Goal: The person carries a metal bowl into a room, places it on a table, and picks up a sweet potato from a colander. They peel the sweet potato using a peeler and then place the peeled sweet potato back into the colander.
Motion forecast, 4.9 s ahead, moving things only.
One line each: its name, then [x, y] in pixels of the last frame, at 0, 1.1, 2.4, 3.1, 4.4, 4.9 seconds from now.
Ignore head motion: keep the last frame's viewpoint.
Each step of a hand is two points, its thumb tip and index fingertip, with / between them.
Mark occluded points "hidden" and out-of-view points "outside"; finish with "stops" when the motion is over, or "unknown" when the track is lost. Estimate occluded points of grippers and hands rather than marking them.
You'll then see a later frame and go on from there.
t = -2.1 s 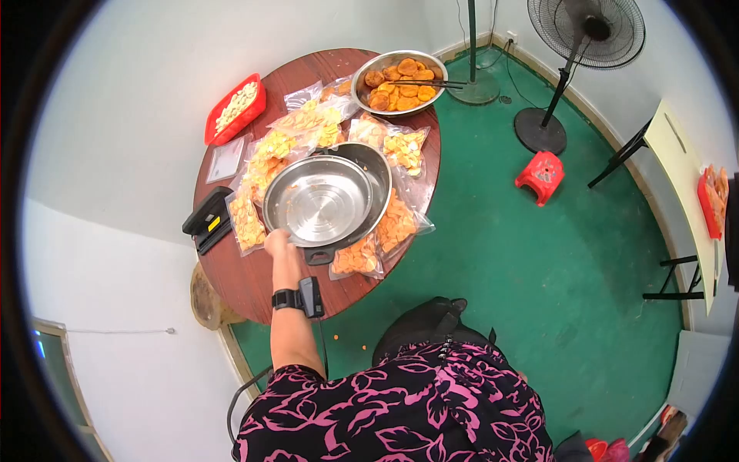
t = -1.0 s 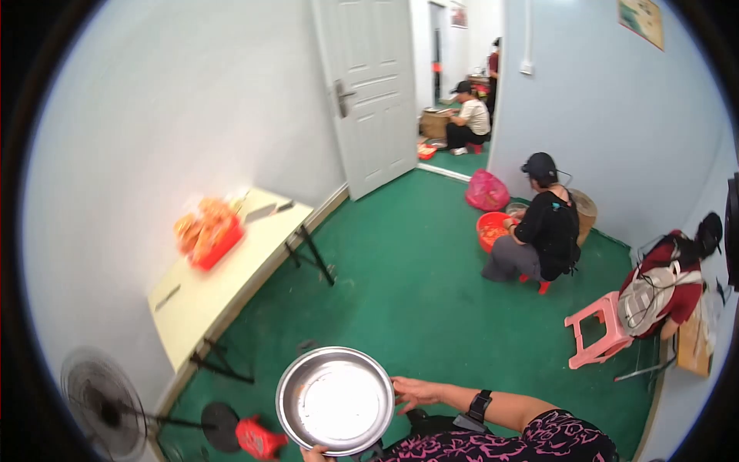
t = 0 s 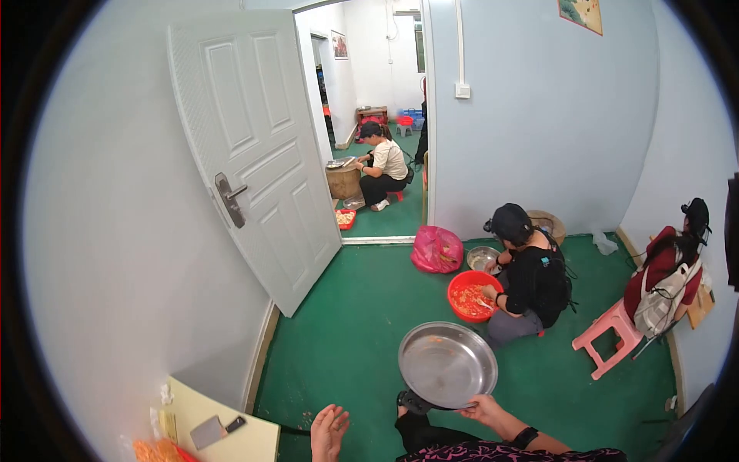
steel pan with black handles: [448, 365] [374, 206] [407, 147] [420, 132] hidden hidden
left hand: [331, 411]/[332, 405] [308, 208]/[308, 209] [380, 137]/[380, 142] [386, 121]/[387, 126] unknown
right hand: [469, 400]/[462, 399] [384, 220]/[383, 222] [409, 152]/[410, 154] [418, 136]/[419, 138] unknown

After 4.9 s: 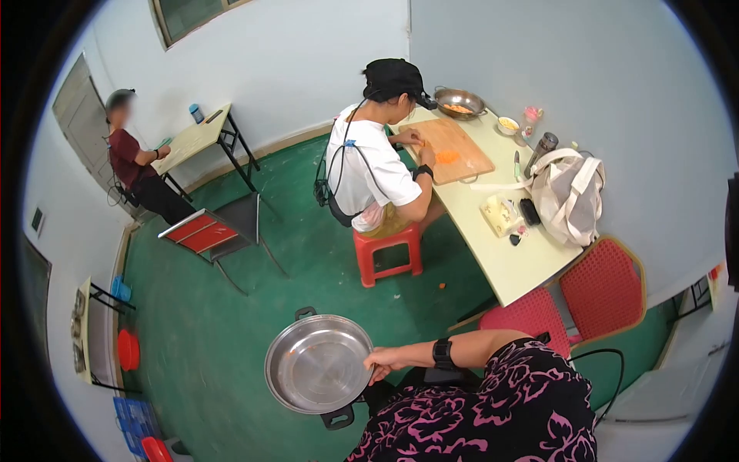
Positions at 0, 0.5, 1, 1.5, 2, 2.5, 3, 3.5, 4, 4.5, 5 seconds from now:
steel pan with black handles: hidden hidden [166, 341] [137, 361] [119, 349] [98, 336] [91, 338] [81, 333] [80, 336] [75, 323] [76, 290]

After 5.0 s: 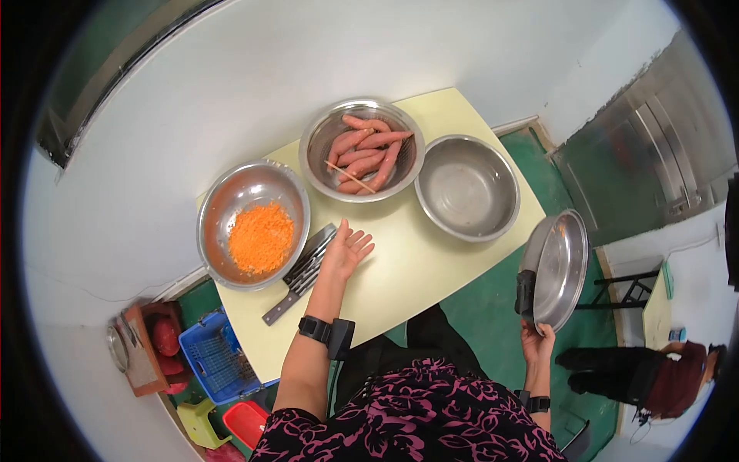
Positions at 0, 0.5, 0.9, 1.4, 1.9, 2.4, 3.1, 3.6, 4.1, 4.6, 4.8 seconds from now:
steel pan with black handles: [554, 273] [561, 201] [544, 173] [471, 104] [457, 110] [450, 111] stops
steel colander of sweet potatoes: [361, 149] [359, 154] [358, 151] [367, 254] [375, 288] [375, 282] stops
wooden-handled peeler: hidden hidden [385, 128] [385, 128] [385, 128] [385, 128] [379, 124] [383, 141] [445, 229] [391, 257] [384, 254]
sweet potato: [352, 140] [348, 142] [348, 138] [351, 234] [358, 275] [360, 266] [359, 269] [359, 269] [362, 269] [344, 287] [352, 295]
left hand: [344, 219]/[350, 233] [366, 192]/[361, 190] [366, 195]/[352, 195] [390, 322]/[376, 315] [407, 342]/[392, 340] [401, 337]/[390, 334] [395, 334]/[392, 333] [353, 350]/[338, 359] [362, 280]/[348, 272] [348, 288]/[359, 278] [361, 298]/[371, 292]
right hand: [540, 323]/[534, 314] [563, 242]/[557, 237] [552, 207]/[544, 205] [492, 129]/[486, 131] [475, 134]/[469, 138] [473, 125]/[477, 121] [385, 127]/[387, 126] [378, 141]/[374, 139] [445, 235]/[436, 229] [407, 273]/[404, 259] [398, 273]/[391, 259]

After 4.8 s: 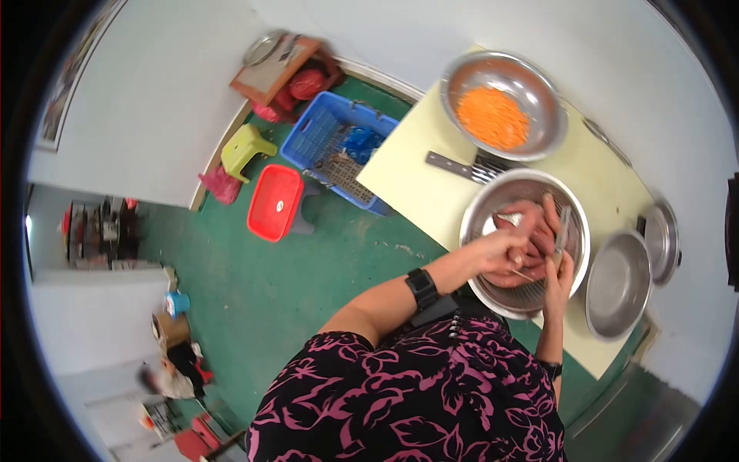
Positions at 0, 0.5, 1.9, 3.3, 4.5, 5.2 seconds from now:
wooden-handled peeler: [561, 240] [552, 230] [521, 251] [542, 258] [530, 251] [513, 259]
sweet potato: [523, 228] [494, 222] [499, 258] [497, 262] [494, 256] [500, 259]
left hand: [524, 238]/[532, 243] [480, 219]/[491, 236] [500, 243]/[508, 248] [490, 253]/[500, 255] [486, 245]/[500, 257] [494, 255]/[506, 259]
right hand: [550, 261]/[558, 249] [541, 253]/[546, 241] [528, 265]/[536, 253] [542, 270]/[542, 275] [538, 267]/[535, 268] [524, 273]/[525, 266]

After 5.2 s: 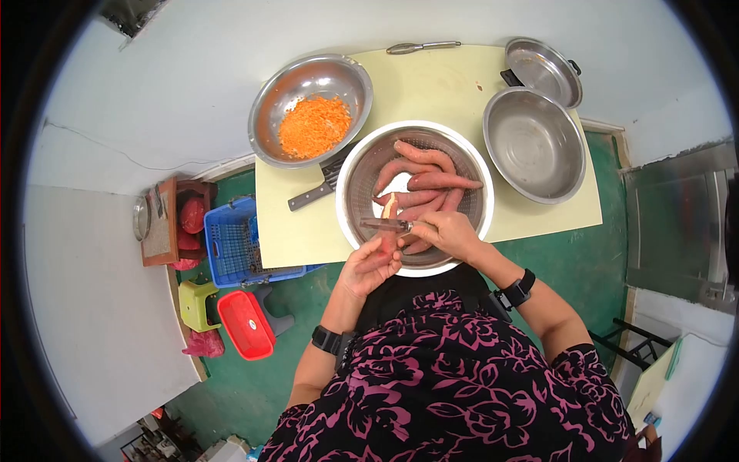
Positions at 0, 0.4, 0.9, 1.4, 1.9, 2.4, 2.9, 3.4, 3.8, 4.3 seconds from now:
wooden-handled peeler: [398, 225] [415, 203] [421, 195] [419, 200] [410, 204] [404, 200] [431, 199] [391, 234] [407, 210] [412, 203]
sweet potato: [387, 237] [385, 240] [382, 240] [383, 243] [385, 241] [377, 235] [364, 225] [379, 229] [376, 239] [375, 235]
left hand: [379, 238]/[396, 230] [383, 254]/[397, 235] [383, 259]/[395, 241] [393, 264]/[394, 239] [397, 259]/[391, 238] [389, 253]/[381, 234] [375, 243]/[362, 225] [388, 255]/[390, 243] [387, 262]/[384, 248] [383, 259]/[379, 244]
right hand: [416, 228]/[416, 220] [428, 211]/[432, 211] [430, 204]/[436, 203] [428, 209]/[432, 198] [430, 216]/[429, 202] [424, 213]/[422, 198] [441, 209]/[442, 200] [407, 242]/[413, 233] [420, 220]/[423, 217] [425, 212]/[433, 210]

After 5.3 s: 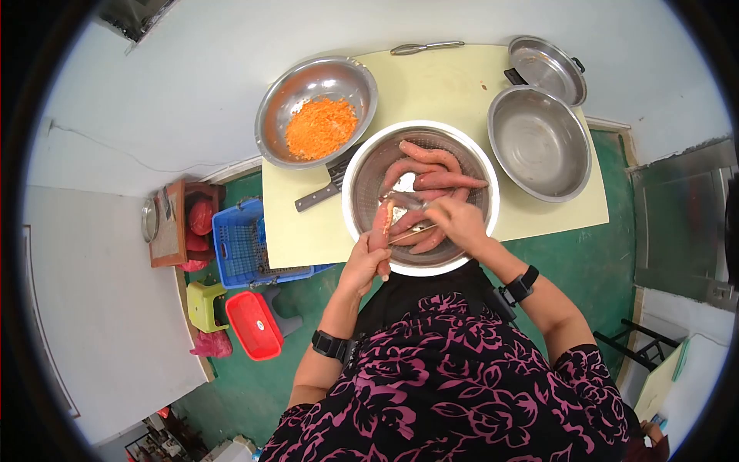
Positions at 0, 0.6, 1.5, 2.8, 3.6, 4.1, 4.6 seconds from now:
wooden-handled peeler: [416, 204] [418, 196] [417, 192] [416, 204] [430, 190] [403, 222] [396, 230]
right hand: [428, 214]/[434, 210] [427, 208]/[433, 204] [427, 203]/[435, 195] [426, 213]/[429, 208] [436, 201]/[441, 194] [418, 228]/[422, 219] [415, 236]/[416, 224]

